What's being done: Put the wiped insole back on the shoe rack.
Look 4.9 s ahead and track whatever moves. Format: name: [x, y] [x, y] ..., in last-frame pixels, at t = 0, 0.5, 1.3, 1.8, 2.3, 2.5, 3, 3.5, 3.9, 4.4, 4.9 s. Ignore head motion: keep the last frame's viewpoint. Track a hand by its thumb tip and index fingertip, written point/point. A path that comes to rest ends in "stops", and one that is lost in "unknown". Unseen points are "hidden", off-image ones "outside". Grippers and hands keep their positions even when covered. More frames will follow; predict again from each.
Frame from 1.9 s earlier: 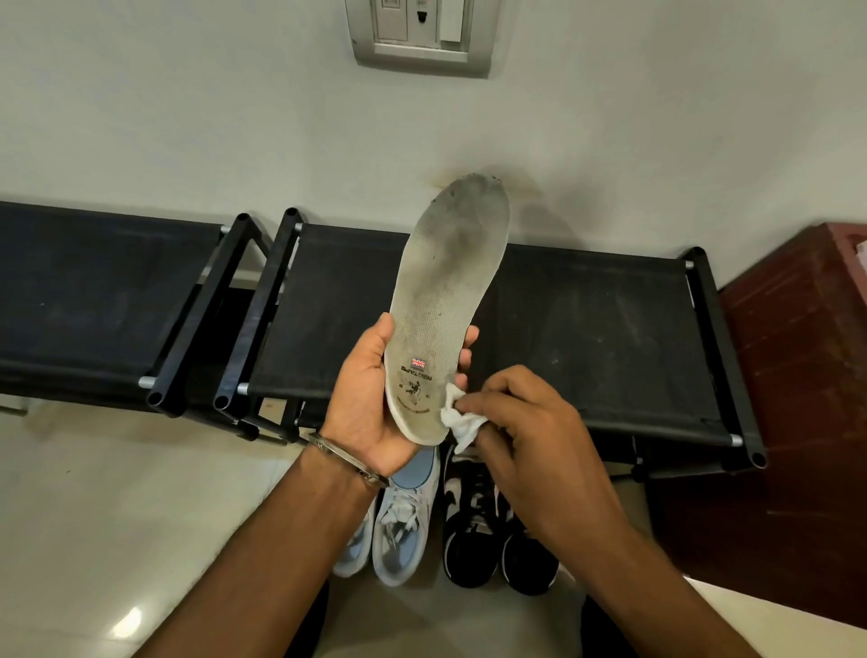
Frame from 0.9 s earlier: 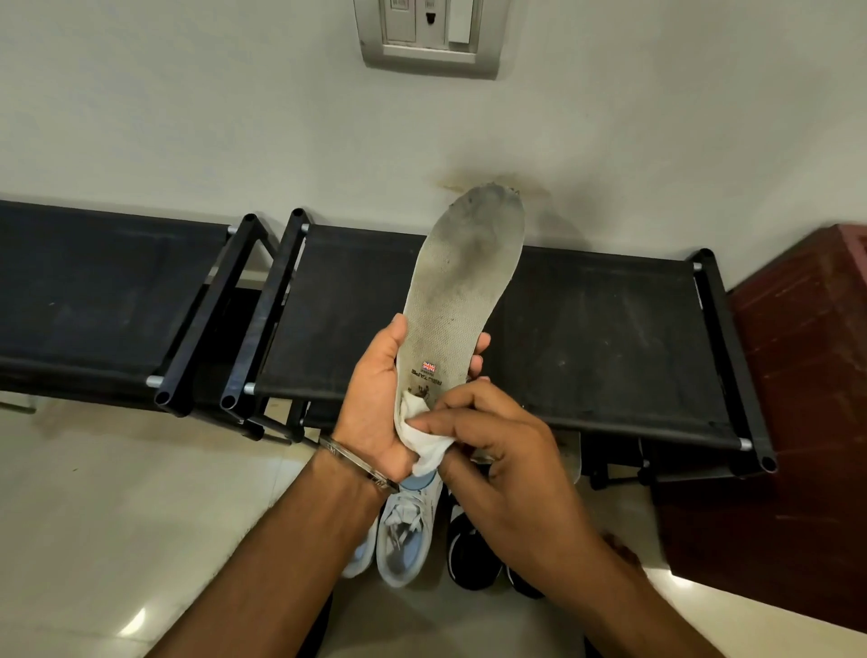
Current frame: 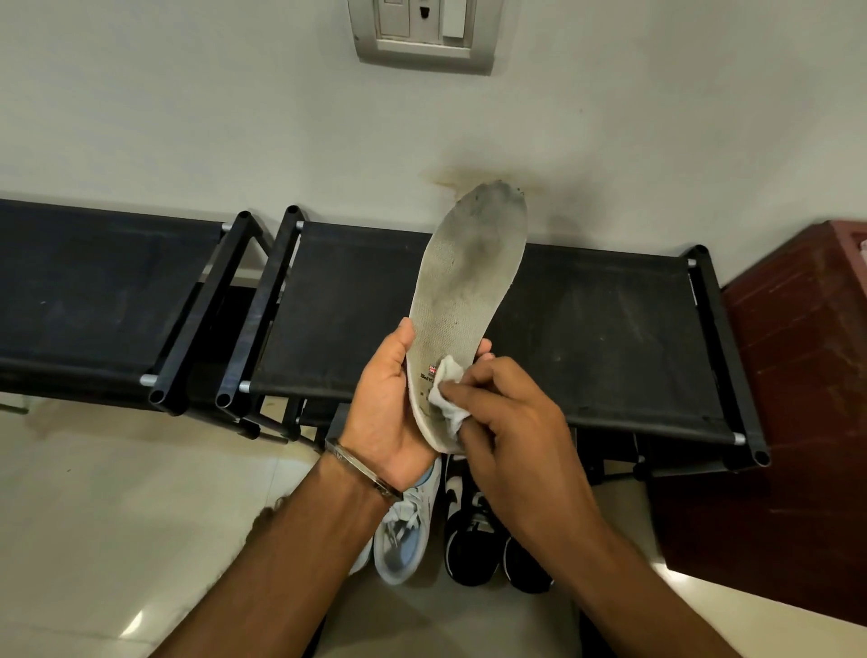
grey insole with dark-stained toe: [461, 312] [484, 335] [473, 317] [488, 329] [495, 348] [483, 340] [492, 359] [505, 362] [462, 350] [463, 352] [485, 369]
crumpled white wipe: [448, 392] [458, 377] [466, 384] [468, 381] [443, 393] [466, 375] [428, 419] [469, 383] [452, 423] [419, 459] [518, 358]
left hand: [407, 317]/[476, 334] [444, 337]/[500, 345] [423, 330]/[483, 339] [438, 342]/[496, 354] [451, 346]/[509, 367] [442, 335]/[499, 348] [449, 347]/[503, 364] [469, 357]/[520, 377] [425, 338]/[479, 350] [428, 337]/[484, 358] [470, 376]/[487, 325]
right hand: [448, 416]/[432, 391] [469, 382]/[462, 358] [485, 394]/[472, 367] [487, 383]/[480, 362] [447, 411]/[430, 385] [470, 392]/[455, 370] [434, 424]/[418, 407] [476, 389]/[465, 357] [455, 426]/[439, 404] [429, 460]/[411, 438] [519, 368]/[514, 357]

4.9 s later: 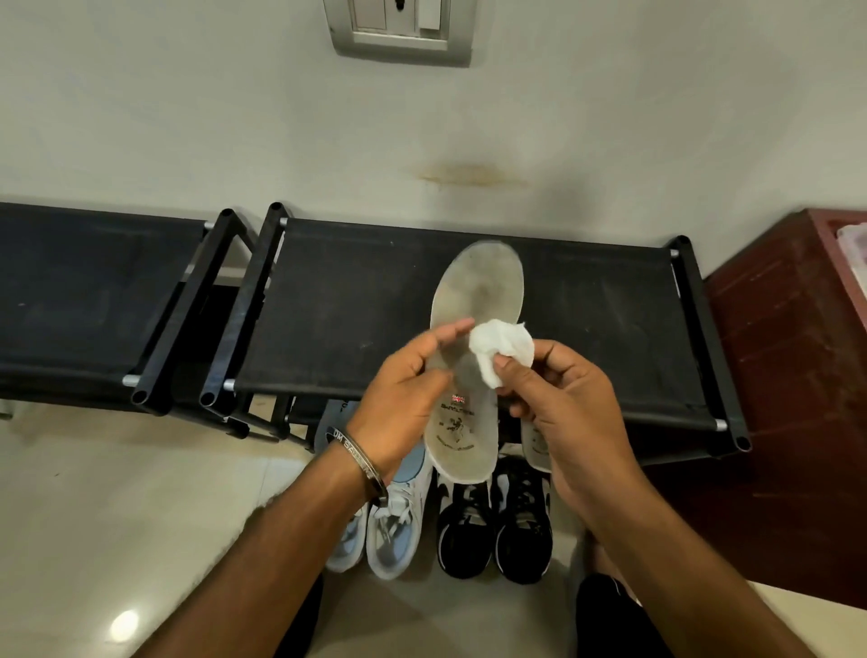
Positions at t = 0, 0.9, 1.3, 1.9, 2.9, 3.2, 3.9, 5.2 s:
grey insole with dark-stained toe: [467, 361] [471, 375] [478, 387] [459, 408] [439, 495] [438, 626] [461, 571] [478, 440]
crumpled white wipe: [500, 349] [485, 378] [545, 341] [570, 318] [498, 475] [504, 539] [494, 520] [496, 420]
left hand: [453, 368]/[469, 317] [480, 371]/[474, 391] [484, 396]/[465, 342] [455, 358]/[492, 359] [422, 410]/[447, 426] [427, 488]/[456, 500] [433, 531]/[446, 520] [463, 398]/[460, 394]
right hand: [501, 359]/[496, 348] [499, 348]/[475, 365] [552, 328]/[536, 328] [554, 329]/[561, 304] [500, 460]/[486, 453] [500, 526]/[485, 518] [495, 511]/[491, 515] [495, 411]/[504, 406]

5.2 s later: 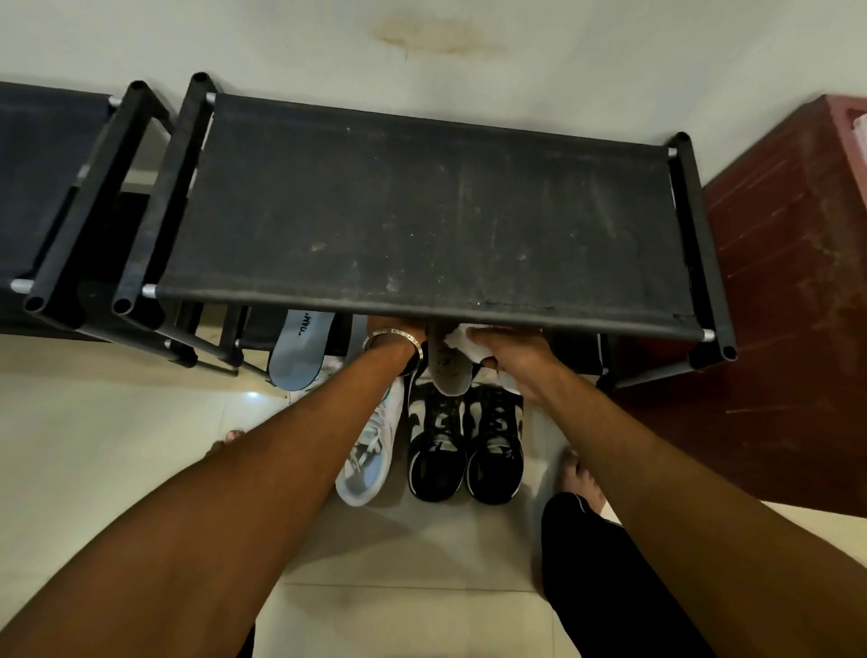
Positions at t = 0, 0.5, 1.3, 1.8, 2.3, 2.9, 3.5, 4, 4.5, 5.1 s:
grey insole with flag logo: [509, 381] [509, 381] [543, 370] [535, 374] [541, 446] outside [441, 613] [440, 277] [396, 242] [458, 258]
crumpled white wipe: [469, 342] [478, 341] [542, 347] [543, 351] [533, 414] [494, 546] [485, 471] [473, 365] [465, 333] [470, 248]
left hand: [434, 320]/[431, 315] [426, 295]/[418, 301] [520, 315]/[512, 322] [498, 345]/[497, 338] [494, 413]/[474, 355] [440, 552]/[439, 462] [411, 437]/[402, 361] [438, 261]/[430, 255] [371, 172]/[466, 222] [448, 219]/[526, 250]
right hand: [468, 331]/[478, 327] [484, 331]/[495, 328] [545, 337]/[550, 328] [542, 345]/[547, 338] [536, 415]/[534, 424] [497, 542]/[494, 549] [489, 456]/[471, 470] [476, 348]/[456, 358] [490, 300]/[470, 285] [489, 297]/[484, 227]

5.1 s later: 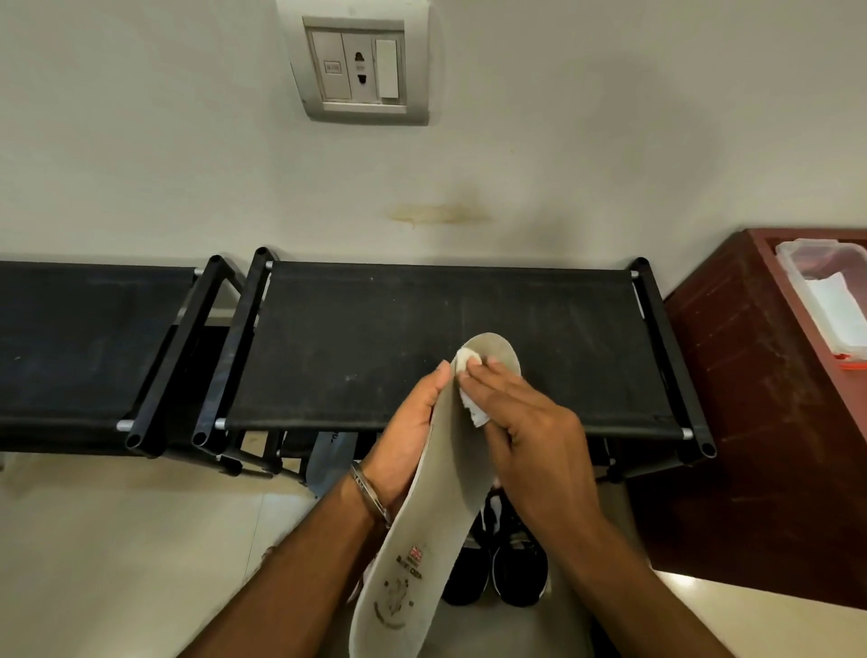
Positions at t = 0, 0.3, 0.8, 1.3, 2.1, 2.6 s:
crumpled white wipe: [470, 381] [478, 378] [504, 370] [525, 358] [478, 381] [510, 367]
left hand: [451, 366]/[513, 384] [458, 368]/[515, 382] [470, 368]/[528, 390] [470, 370]/[526, 391] [464, 367]/[525, 391] [462, 369]/[525, 395]
right hand: [489, 418]/[479, 367] [489, 404]/[480, 367] [505, 399]/[498, 359] [531, 385]/[524, 345] [505, 394]/[490, 361] [511, 391]/[497, 357]

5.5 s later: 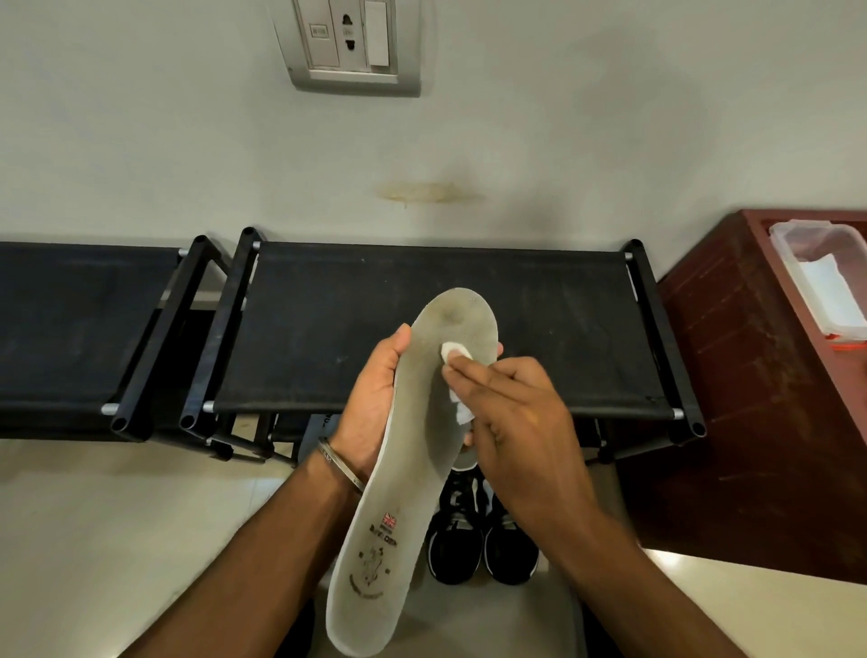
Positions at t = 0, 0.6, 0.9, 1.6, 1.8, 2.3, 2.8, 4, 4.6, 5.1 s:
grey insole with flag logo: [413, 464] [428, 473] [428, 473] [431, 476] [429, 476] [427, 472] [415, 470] [404, 453] stops
crumpled white wipe: [457, 377] [445, 378] [448, 376] [474, 359] [452, 375] [489, 353] [449, 379] [447, 384] [440, 386] [447, 390]
left hand: [411, 330]/[481, 347] [426, 338]/[495, 357] [435, 338]/[498, 358] [440, 341]/[504, 362] [436, 342]/[501, 366] [430, 337]/[501, 358] [419, 333]/[492, 355] [398, 321]/[464, 336] [393, 322]/[461, 333] [389, 316]/[457, 327]
right hand: [485, 403]/[463, 357] [462, 390]/[451, 355] [470, 385]/[457, 350] [491, 374]/[475, 337] [473, 384]/[456, 350] [486, 387]/[479, 342] [463, 413]/[451, 367] [475, 412]/[448, 368] [474, 414]/[440, 375] [478, 421]/[444, 378]

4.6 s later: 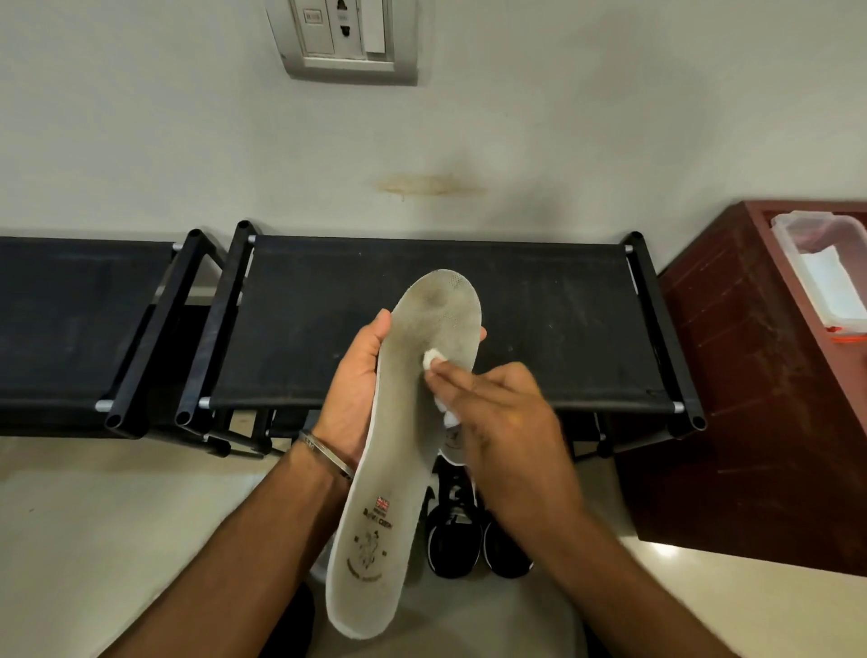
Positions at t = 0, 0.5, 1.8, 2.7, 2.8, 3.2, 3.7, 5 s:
grey insole with flag logo: [402, 448] [402, 446] [425, 467] [432, 469] [433, 469] [423, 465] [417, 463] [443, 433]
crumpled white wipe: [439, 381] [446, 386] [442, 382] [501, 333] [458, 362] [456, 365] [429, 385] [468, 356]
left hand: [391, 316]/[460, 328] [387, 311]/[456, 321] [428, 327]/[494, 348] [422, 326]/[486, 349] [422, 327]/[492, 354] [417, 326]/[483, 350] [408, 324]/[472, 346] [437, 338]/[495, 358]
right hand: [473, 410]/[439, 370] [478, 417]/[443, 373] [458, 396]/[435, 352] [501, 366]/[491, 323] [469, 385]/[450, 354] [464, 391]/[449, 369] [440, 404]/[428, 402] [483, 376]/[467, 373]

